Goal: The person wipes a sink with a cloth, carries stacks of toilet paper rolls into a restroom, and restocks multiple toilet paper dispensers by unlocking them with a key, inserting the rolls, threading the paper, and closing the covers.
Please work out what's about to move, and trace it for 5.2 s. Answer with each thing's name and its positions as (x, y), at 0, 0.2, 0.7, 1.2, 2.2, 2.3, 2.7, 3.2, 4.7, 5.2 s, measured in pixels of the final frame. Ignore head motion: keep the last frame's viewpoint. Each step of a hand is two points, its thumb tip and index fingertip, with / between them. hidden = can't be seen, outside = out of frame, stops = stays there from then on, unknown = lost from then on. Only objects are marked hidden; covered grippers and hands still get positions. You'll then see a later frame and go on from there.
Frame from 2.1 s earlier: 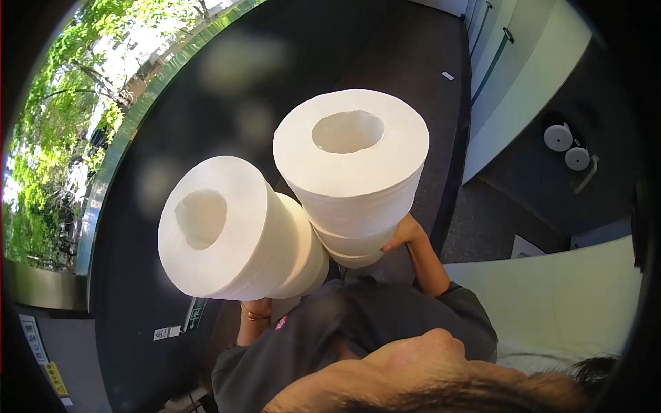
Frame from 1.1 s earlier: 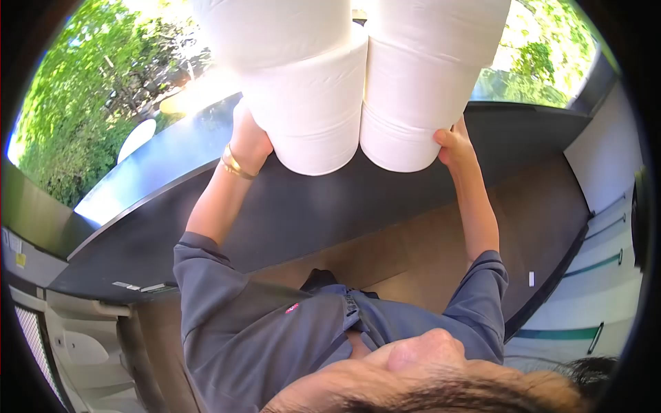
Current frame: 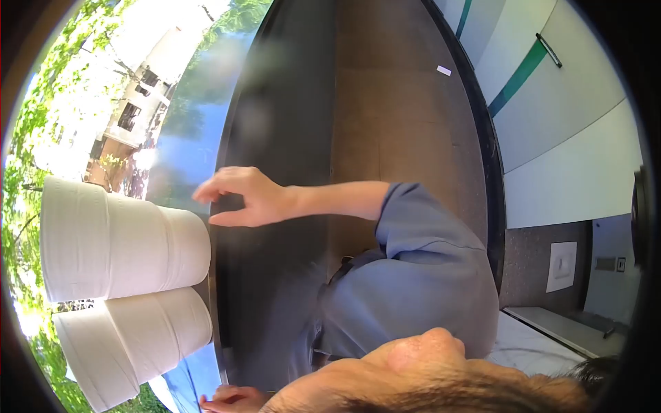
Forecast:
small dispenser key: hidden hidden (448, 256) (556, 303) (586, 257) (586, 256) (598, 252) (632, 223) (620, 199) (620, 198)
left hand: (222, 381)/(213, 364) (267, 307)/(274, 294) (443, 262)/(448, 247) (557, 306)/(561, 295) (587, 254)/(587, 255) (586, 253)/(585, 254) (598, 250)/(598, 250) (622, 247)/(620, 248) (619, 210)/(616, 215) (617, 205)/(615, 212)
right hand: (216, 218)/(201, 198) (290, 275)/(292, 274) (448, 261)/(450, 259) (554, 307)/(553, 307) (585, 260)/(585, 260) (585, 258)/(585, 259) (597, 253)/(597, 253) (632, 224)/(632, 224) (622, 204)/(621, 203) (622, 202)/(621, 202)

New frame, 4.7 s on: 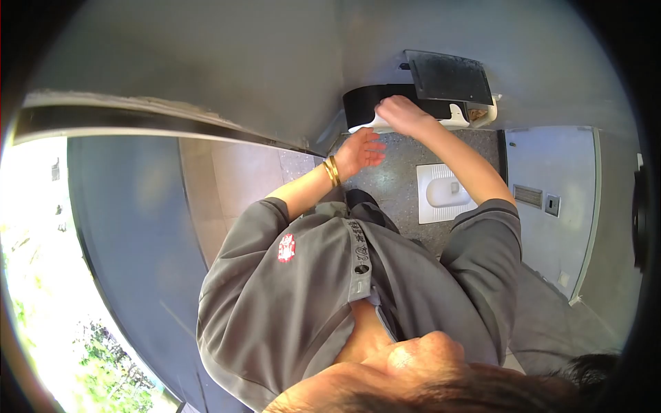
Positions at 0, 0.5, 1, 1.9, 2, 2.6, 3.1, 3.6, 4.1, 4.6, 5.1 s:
round white dispenser cover: (369, 126) (369, 125) (366, 126) (378, 156) stops
round white dispenser cover: (450, 121) (450, 121) (450, 121) (450, 121) (450, 121) (450, 121) (435, 129) (436, 153) stops
small dispenser key: (377, 107) (375, 106) (411, 112) (468, 126) (469, 118) (455, 105) (458, 121) hidden hidden hidden hidden
long strip of white toilet paper: hidden hidden hidden (379, 122) (379, 122) (379, 122) (379, 122) (375, 120) (414, 192) (448, 222) (422, 208)
left hand: (370, 130)/(380, 138) (372, 120)/(384, 133) (372, 120)/(384, 133) (372, 177)/(375, 184) (370, 180)/(370, 186) (351, 176)/(357, 181) (365, 166)/(370, 169) (360, 118)/(366, 123) (418, 218)/(414, 218) (377, 189)/(375, 191) (364, 200)/(363, 202)
right hand: (388, 115)/(386, 114) (390, 111)/(387, 111) (380, 118)/(382, 117) (473, 132)/(473, 130) (477, 121)/(477, 119) (463, 117)/(458, 111) (464, 134)/(462, 129) (454, 178)/(457, 176) (426, 214)/(426, 213) (457, 235)/(456, 237) (415, 222)/(417, 223)

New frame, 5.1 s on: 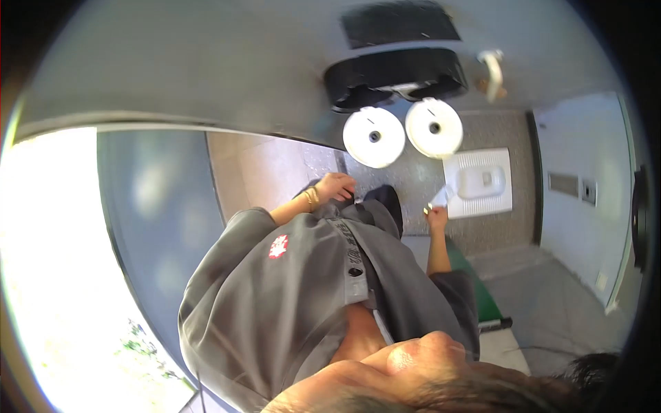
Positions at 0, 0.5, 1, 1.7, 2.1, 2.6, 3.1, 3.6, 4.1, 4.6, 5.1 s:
white toilet paper roll: hidden hidden hidden (80, 256) (80, 260) (77, 253) (179, 192) (289, 198) (363, 113) stops
left hand: (353, 180)/(355, 183) (281, 192)/(285, 193) (203, 214)/(207, 213) (173, 228)/(176, 225) (169, 245)/(171, 243) (169, 242)/(171, 240) (177, 223)/(180, 223) (221, 213)/(226, 213) (231, 171)/(235, 172) (247, 182)/(252, 183) (196, 211)/(198, 211)
right hand: (430, 209)/(431, 211) (370, 195)/(371, 197) (234, 161)/(234, 161) (103, 219)/(102, 215) (78, 261)/(72, 260) (76, 250)/(71, 245) (178, 194)/(182, 194) (278, 207)/(292, 206) (344, 120)/(363, 122) (334, 111)/(354, 111) (299, 182)/(300, 182)

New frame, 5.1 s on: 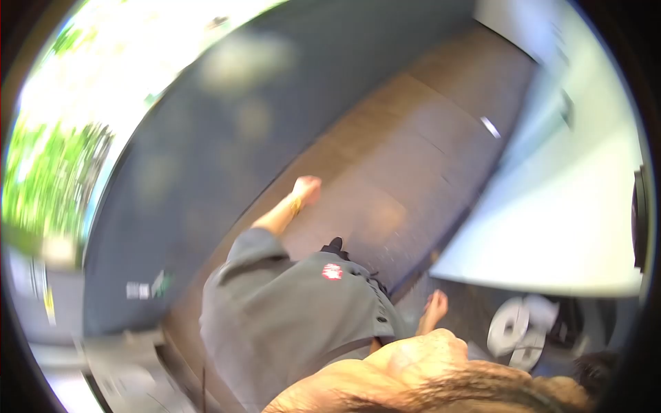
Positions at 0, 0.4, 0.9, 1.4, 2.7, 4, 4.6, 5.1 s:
white toilet paper roll: (135, 56) (135, 56) (135, 56) (128, 60) (505, 375) (557, 342) stops
left hand: (320, 183)/(320, 184) (177, 111)/(173, 111) (223, 200)/(225, 198) (228, 217)/(231, 219) (352, 249)/(352, 249) (449, 288)/(450, 285) (529, 364)/(532, 366) (543, 364)/(547, 374)
right hand: (436, 292)/(435, 293) (358, 188)/(360, 190) (130, 64)/(130, 51) (120, 64)/(119, 53) (498, 370)/(497, 377) (546, 345)/(550, 348) (541, 373)/(540, 370) (542, 376)/(540, 372)

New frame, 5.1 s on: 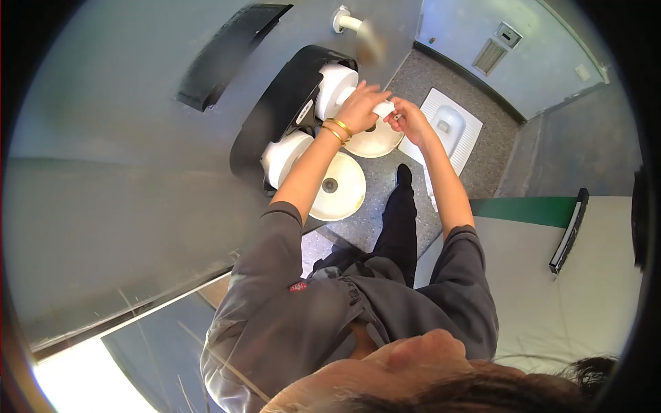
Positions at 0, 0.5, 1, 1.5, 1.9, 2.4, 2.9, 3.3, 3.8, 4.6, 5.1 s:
round white dispenser cover: (372, 134) (372, 134) (372, 134) (372, 134) (372, 134) (372, 134) (372, 134) (372, 134) (372, 134) (374, 121) (372, 117)
small dispenser key: (397, 117) hidden hidden hidden hidden hidden hidden (397, 151) hidden hidden hidden
left hand: (372, 110)/(389, 93) (381, 101)/(377, 91) (373, 109)/(374, 104) (377, 107)/(374, 104) (374, 107)/(373, 105) (376, 115)/(380, 112) (373, 118)/(375, 119) (370, 118)/(370, 120) (390, 148)/(386, 138) (368, 128)/(353, 119) (371, 151)/(369, 149)
right hand: (394, 102)/(388, 107) (379, 112)/(380, 108) (383, 107)/(383, 105) (383, 103)/(384, 108) (376, 104)/(376, 113) (384, 106)/(381, 116) (425, 124)/(415, 130) (404, 134)/(391, 138) (380, 123)/(383, 121) (380, 130)/(374, 124) (377, 143)/(377, 138)

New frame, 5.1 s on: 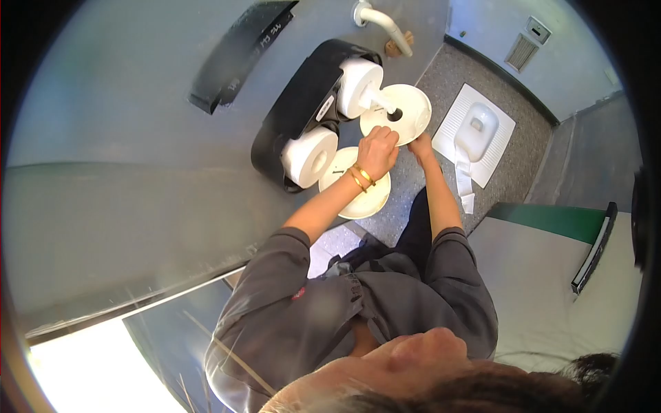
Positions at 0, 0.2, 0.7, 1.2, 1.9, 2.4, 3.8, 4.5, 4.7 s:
round white dispenser cover: (396, 115) (395, 114) (396, 115) (396, 114) (397, 112) (390, 108) (355, 87) (347, 92) (347, 92)
small scrap of white toilet paper: hidden hidden hidden hidden hidden (435, 96) (366, 102) (343, 208) (324, 220)
left hand: (395, 150)/(392, 147) (393, 146)/(390, 143) (394, 147)/(392, 144) (394, 146)/(393, 144) (394, 146)/(393, 143) (389, 139)/(381, 135) (330, 199)/(333, 217) (330, 193)/(345, 192) (316, 199)/(328, 202)
right hand: (405, 140)/(406, 135) (409, 133)/(404, 131) (403, 118)/(396, 112) (403, 117)/(398, 111) (400, 120)/(398, 116) (435, 104)/(432, 104) (366, 93)/(369, 95) (350, 208)/(352, 202) (330, 221)/(328, 216)

